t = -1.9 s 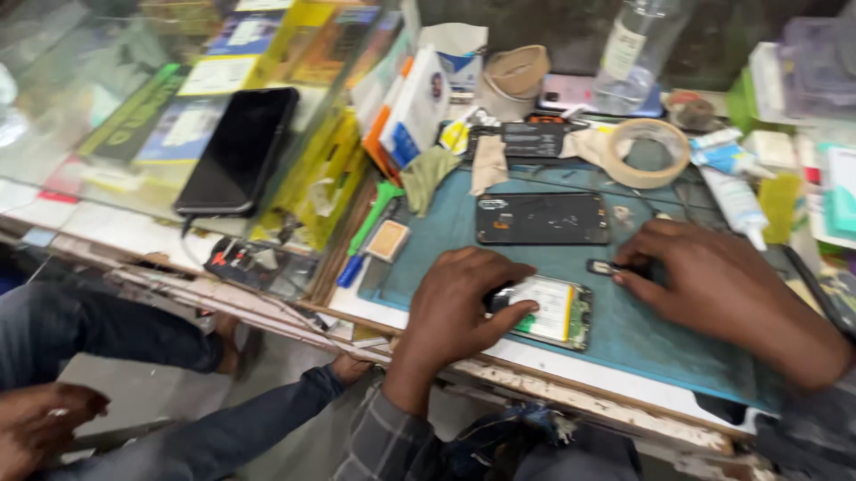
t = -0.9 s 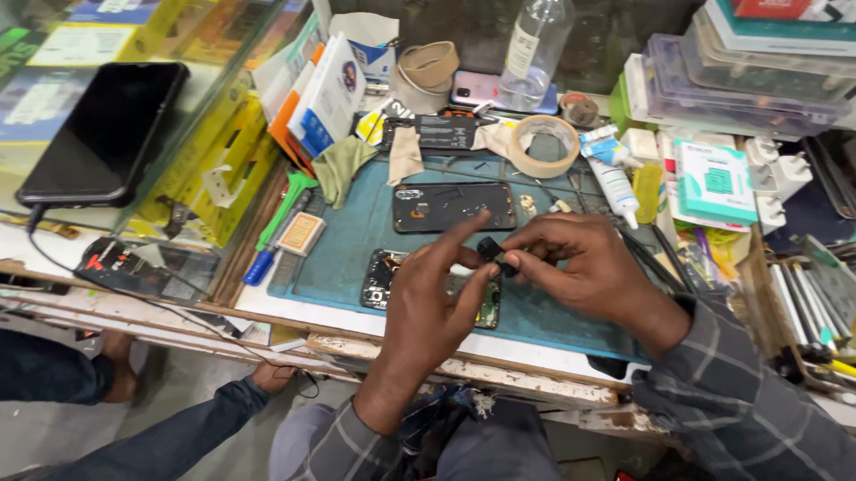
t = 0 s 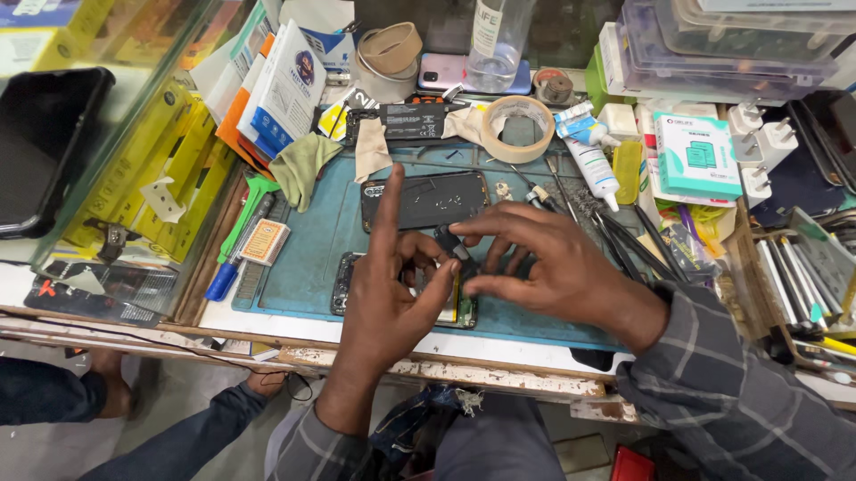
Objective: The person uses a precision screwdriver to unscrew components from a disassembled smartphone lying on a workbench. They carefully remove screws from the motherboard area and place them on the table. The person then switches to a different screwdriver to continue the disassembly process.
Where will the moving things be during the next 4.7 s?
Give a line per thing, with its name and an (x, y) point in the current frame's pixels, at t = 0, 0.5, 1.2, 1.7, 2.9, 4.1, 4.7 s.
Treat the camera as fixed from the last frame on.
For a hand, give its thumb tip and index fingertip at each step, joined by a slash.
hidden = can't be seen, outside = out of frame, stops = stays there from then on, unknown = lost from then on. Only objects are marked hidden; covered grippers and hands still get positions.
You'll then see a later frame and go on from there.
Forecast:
small black phone speaker module: (456, 254) (466, 251) (465, 295) stops
left hand: (449, 268)/(386, 171) (452, 260)/(447, 212) (452, 311)/(446, 268) (459, 338)/(453, 314) (475, 352)/(466, 332) (474, 349)/(470, 312) (486, 359)/(471, 317)
right hand: (474, 294)/(455, 231) (479, 259)/(461, 222) (472, 276)/(460, 258) (465, 287)/(464, 260) (488, 287)/(474, 270) (496, 295)/(474, 280) (490, 279)/(478, 269)

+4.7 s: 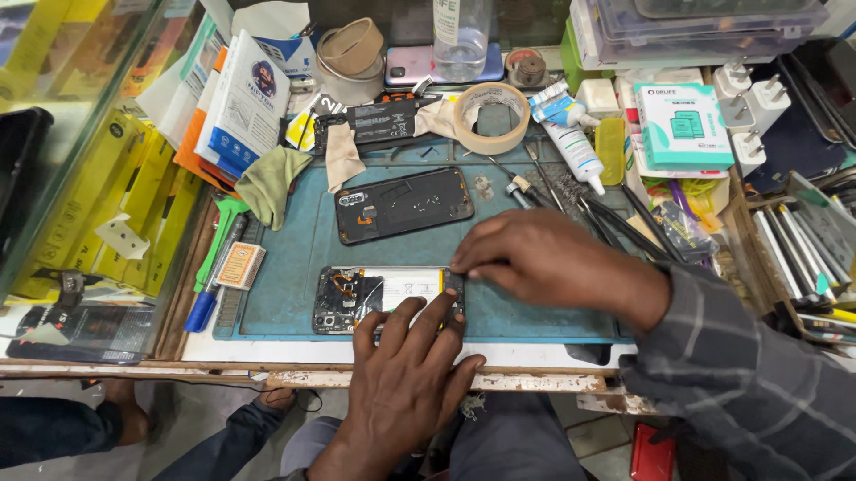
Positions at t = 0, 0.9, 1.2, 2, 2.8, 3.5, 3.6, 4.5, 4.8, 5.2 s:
gray precision screwdriver: (520, 198) (520, 198) (520, 198) (514, 172) (477, 171) (481, 191) (481, 202) (465, 234) stops
left hand: (476, 361)/(457, 320) (448, 333)/(450, 315) (450, 351)/(449, 314) (495, 405)/(452, 305) (489, 385)/(447, 315) (466, 334)/(442, 291) (461, 326)/(444, 294) (443, 321)/(435, 289) (449, 325)/(437, 286) (449, 325)/(439, 284)
right hand: (473, 279)/(460, 269) (489, 229)/(490, 220) (525, 168)/(527, 166) (509, 195)/(521, 171) (472, 192)/(469, 140) (481, 192)/(476, 139) (479, 201)/(470, 148) (461, 235)/(445, 191) stops

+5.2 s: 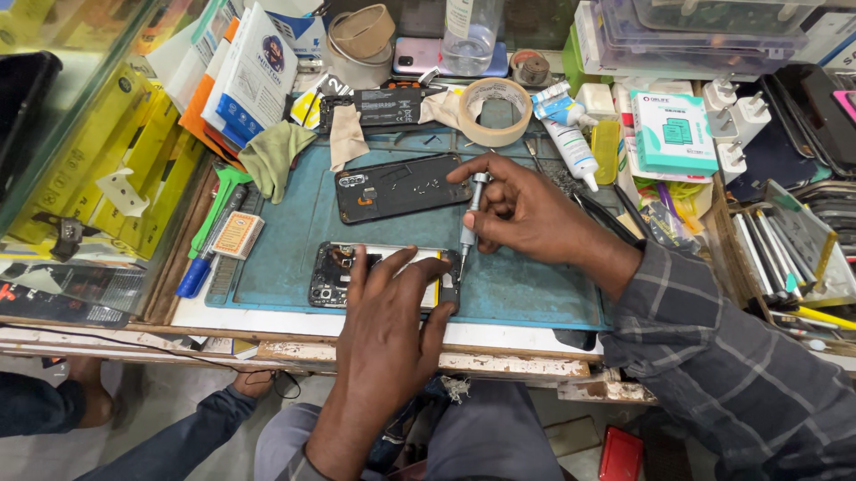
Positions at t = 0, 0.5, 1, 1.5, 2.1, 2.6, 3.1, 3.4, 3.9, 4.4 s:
gray precision screwdriver: (471, 220) (471, 216) (471, 217) (460, 246) (463, 229) (462, 235) (462, 244) (468, 231) (460, 238) (457, 240)
left hand: (451, 306)/(444, 265) (447, 307)/(436, 266) (447, 307)/(438, 267) (447, 308)/(444, 287) (447, 307)/(448, 274) (447, 308)/(447, 266) (446, 310)/(450, 267) (444, 308)/(446, 266) (437, 305)/(434, 278) (434, 308)/(433, 296)
right hand: (468, 222)/(455, 181) (467, 217)/(455, 177) (465, 220)/(453, 175) (454, 272)/(432, 226) (464, 256)/(432, 188) (464, 261)/(434, 203) (467, 271)/(434, 222) (469, 260)/(440, 199) (464, 264)/(441, 196) (462, 267)/(439, 199)

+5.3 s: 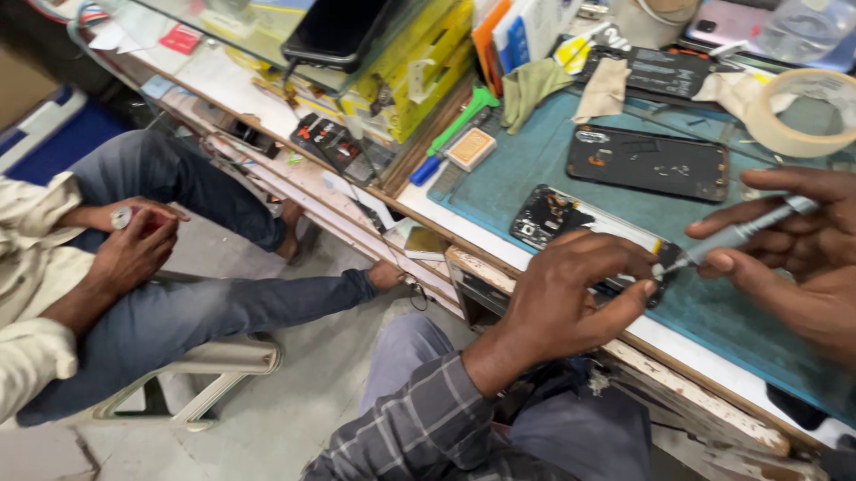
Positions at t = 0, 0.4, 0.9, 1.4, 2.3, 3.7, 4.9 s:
left hand: (649, 293)/(640, 286) (656, 288)/(647, 283) (631, 296)/(633, 258) (648, 298)/(663, 254) stops
right hand: (733, 255)/(756, 179) (725, 246)/(715, 226) (711, 252)/(739, 166) (719, 267)/(733, 188) (715, 266)/(724, 188) (723, 257)/(728, 174) (708, 271)/(727, 201)

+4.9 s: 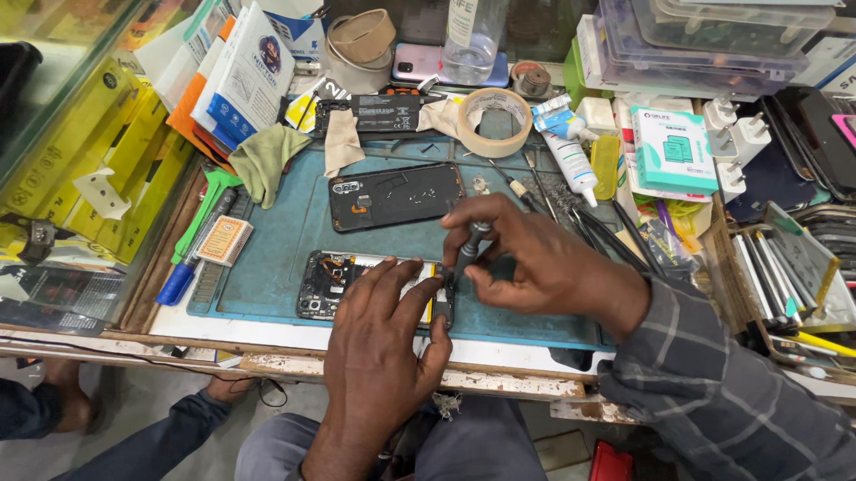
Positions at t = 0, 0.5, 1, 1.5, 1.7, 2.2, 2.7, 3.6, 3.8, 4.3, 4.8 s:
gray precision screwdriver: (469, 247) (467, 255) (465, 253) (468, 242) (470, 244) (467, 245) (461, 248) (467, 244) (465, 244) (462, 250) (478, 218)
right hand: (468, 279)/(450, 222) (463, 282)/(446, 235) (465, 278)/(432, 220) (458, 276)/(432, 207) (457, 275)/(433, 209) (453, 278)/(431, 212) (454, 277)/(427, 214) (457, 276)/(425, 211) (457, 272)/(427, 214) (455, 280)/(426, 221) (465, 248)/(453, 184)

